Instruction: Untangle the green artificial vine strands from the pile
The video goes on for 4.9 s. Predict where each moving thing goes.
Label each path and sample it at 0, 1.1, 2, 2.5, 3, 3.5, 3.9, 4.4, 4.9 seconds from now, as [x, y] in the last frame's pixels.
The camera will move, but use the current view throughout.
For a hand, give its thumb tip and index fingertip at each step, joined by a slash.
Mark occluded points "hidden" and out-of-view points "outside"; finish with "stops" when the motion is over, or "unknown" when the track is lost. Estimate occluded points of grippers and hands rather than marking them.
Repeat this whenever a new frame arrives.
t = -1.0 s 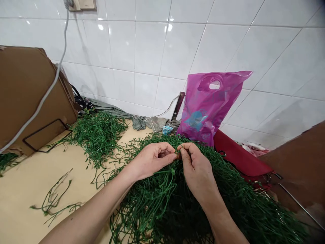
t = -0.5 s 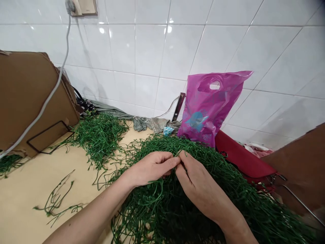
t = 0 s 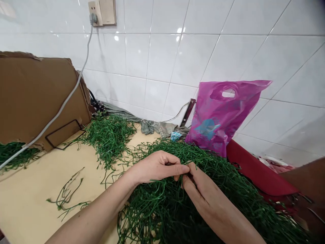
green artificial vine sprig: [175, 180] [172, 166] [185, 181] [164, 160] [176, 170] [186, 159] [187, 161] [187, 162] [185, 163]
left hand: [193, 171]/[176, 182] [183, 149]/[172, 164] [190, 186]/[177, 192] [170, 138]/[174, 147] [188, 158]/[184, 155] [183, 162]/[184, 159] [187, 167]/[186, 168] [185, 160]/[182, 165] [182, 159]/[181, 161]
right hand: [187, 176]/[178, 182] [195, 165]/[192, 154] [190, 190]/[191, 212] [199, 173]/[193, 177] [183, 168]/[178, 170] [199, 160]/[195, 161] [194, 160]/[189, 159] [192, 161]/[190, 169] [186, 163]/[188, 171]

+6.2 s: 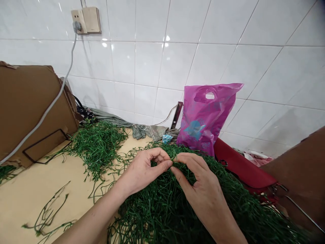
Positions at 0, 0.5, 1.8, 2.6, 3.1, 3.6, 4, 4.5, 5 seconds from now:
green artificial vine sprig: [172, 163] [170, 160] [175, 167] [171, 160] [172, 162] [173, 162] [172, 164] [170, 167] [160, 151]
left hand: [172, 160]/[168, 166] [170, 156]/[168, 157] [177, 172]/[174, 172] [174, 156]/[168, 157] [179, 168]/[169, 164] [177, 164]/[170, 162] [171, 169]/[169, 168] [166, 167]/[177, 168] [161, 149]/[160, 151]
right hand: [176, 166]/[172, 163] [178, 164]/[178, 162] [178, 172]/[175, 175] [200, 159]/[198, 155] [175, 166]/[172, 166] [183, 162]/[175, 163] [176, 169]/[175, 179] [173, 167]/[179, 186] [177, 182]/[172, 194]

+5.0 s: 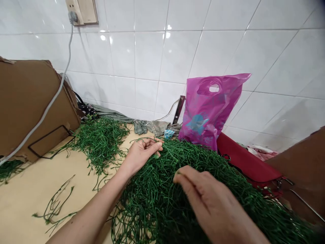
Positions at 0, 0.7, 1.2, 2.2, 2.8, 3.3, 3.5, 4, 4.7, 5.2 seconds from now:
green artificial vine sprig: [161, 146] [171, 158] [180, 159] [168, 166] [157, 165] [153, 160] [148, 156] [152, 154] [173, 147] [167, 153]
left hand: [163, 143]/[161, 145] [174, 151]/[170, 159] [184, 154]/[182, 160] [176, 146]/[168, 154] [167, 139]/[164, 149] [158, 132]/[161, 144] [149, 126]/[153, 135] [148, 126]/[147, 131] [166, 140]/[164, 149] [171, 150]/[169, 150]
right hand: [179, 176]/[174, 187] [178, 156]/[174, 162] [192, 147]/[190, 155] [171, 168]/[184, 185] [180, 177]/[179, 178] unknown

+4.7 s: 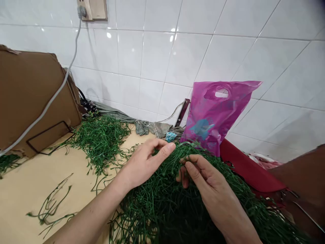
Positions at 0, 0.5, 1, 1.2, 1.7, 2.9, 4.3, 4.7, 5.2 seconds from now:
green artificial vine sprig: [180, 152] [173, 157] [179, 161] [183, 161] [186, 165] [182, 163] [160, 176] [170, 161] [178, 168]
left hand: [175, 145]/[170, 153] [179, 155]/[175, 155] [180, 164]/[179, 163] [179, 167]/[181, 168] [188, 165]/[175, 167] [184, 166]/[181, 163] [173, 158]/[170, 164] [176, 150]/[174, 151] [181, 163]/[181, 158]
right hand: [184, 162]/[180, 169] [188, 160]/[180, 164] [184, 162]/[181, 167] [184, 165]/[182, 172] [192, 173]/[194, 184] [184, 164]/[180, 164] [218, 165]/[209, 183] [200, 167]/[196, 166] [189, 161]/[184, 166]

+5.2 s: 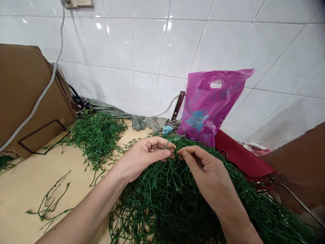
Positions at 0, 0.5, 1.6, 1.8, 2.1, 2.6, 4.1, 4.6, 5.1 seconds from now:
green artificial vine sprig: [172, 159] [175, 158] [175, 158] [179, 167] [182, 165] [174, 158] [172, 158] [167, 158] [174, 147]
left hand: [174, 154]/[174, 149] [175, 162]/[172, 160] [174, 159]/[169, 165] [183, 163]/[176, 168] [183, 161]/[177, 165] [173, 158]/[167, 164] [180, 156]/[173, 161] [168, 137]/[164, 145] [176, 152]/[175, 151]
right hand: [182, 152]/[178, 156] [175, 159]/[173, 160] [179, 161]/[174, 165] [183, 161]/[184, 171] [182, 158]/[185, 164] [179, 160]/[178, 170] [178, 160]/[174, 174] [197, 163]/[193, 174] [176, 159]/[175, 152]

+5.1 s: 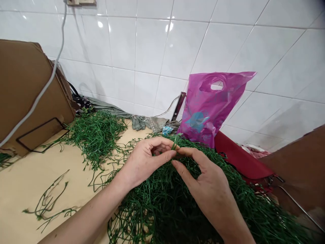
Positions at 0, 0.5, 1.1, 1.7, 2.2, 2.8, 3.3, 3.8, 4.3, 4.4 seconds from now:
green artificial vine sprig: [174, 148] [179, 158] [181, 151] [180, 152] [184, 157] [175, 150] [165, 167] [163, 139] [176, 155] [177, 152]
left hand: [176, 152]/[176, 151] [180, 148]/[175, 150] [184, 154]/[179, 156] [186, 154]/[178, 157] [176, 143]/[170, 148] [177, 145]/[174, 150] [162, 133]/[160, 138] [168, 134]/[163, 137] [169, 135]/[166, 136] [178, 143]/[176, 143]
right hand: [177, 159]/[175, 153] [181, 156]/[176, 161] [186, 158]/[181, 160] [181, 159]/[180, 159] [195, 152]/[196, 152] [182, 156]/[175, 159] [204, 149]/[207, 166] [184, 155]/[182, 144] [180, 150]/[175, 153] [178, 151]/[175, 152]

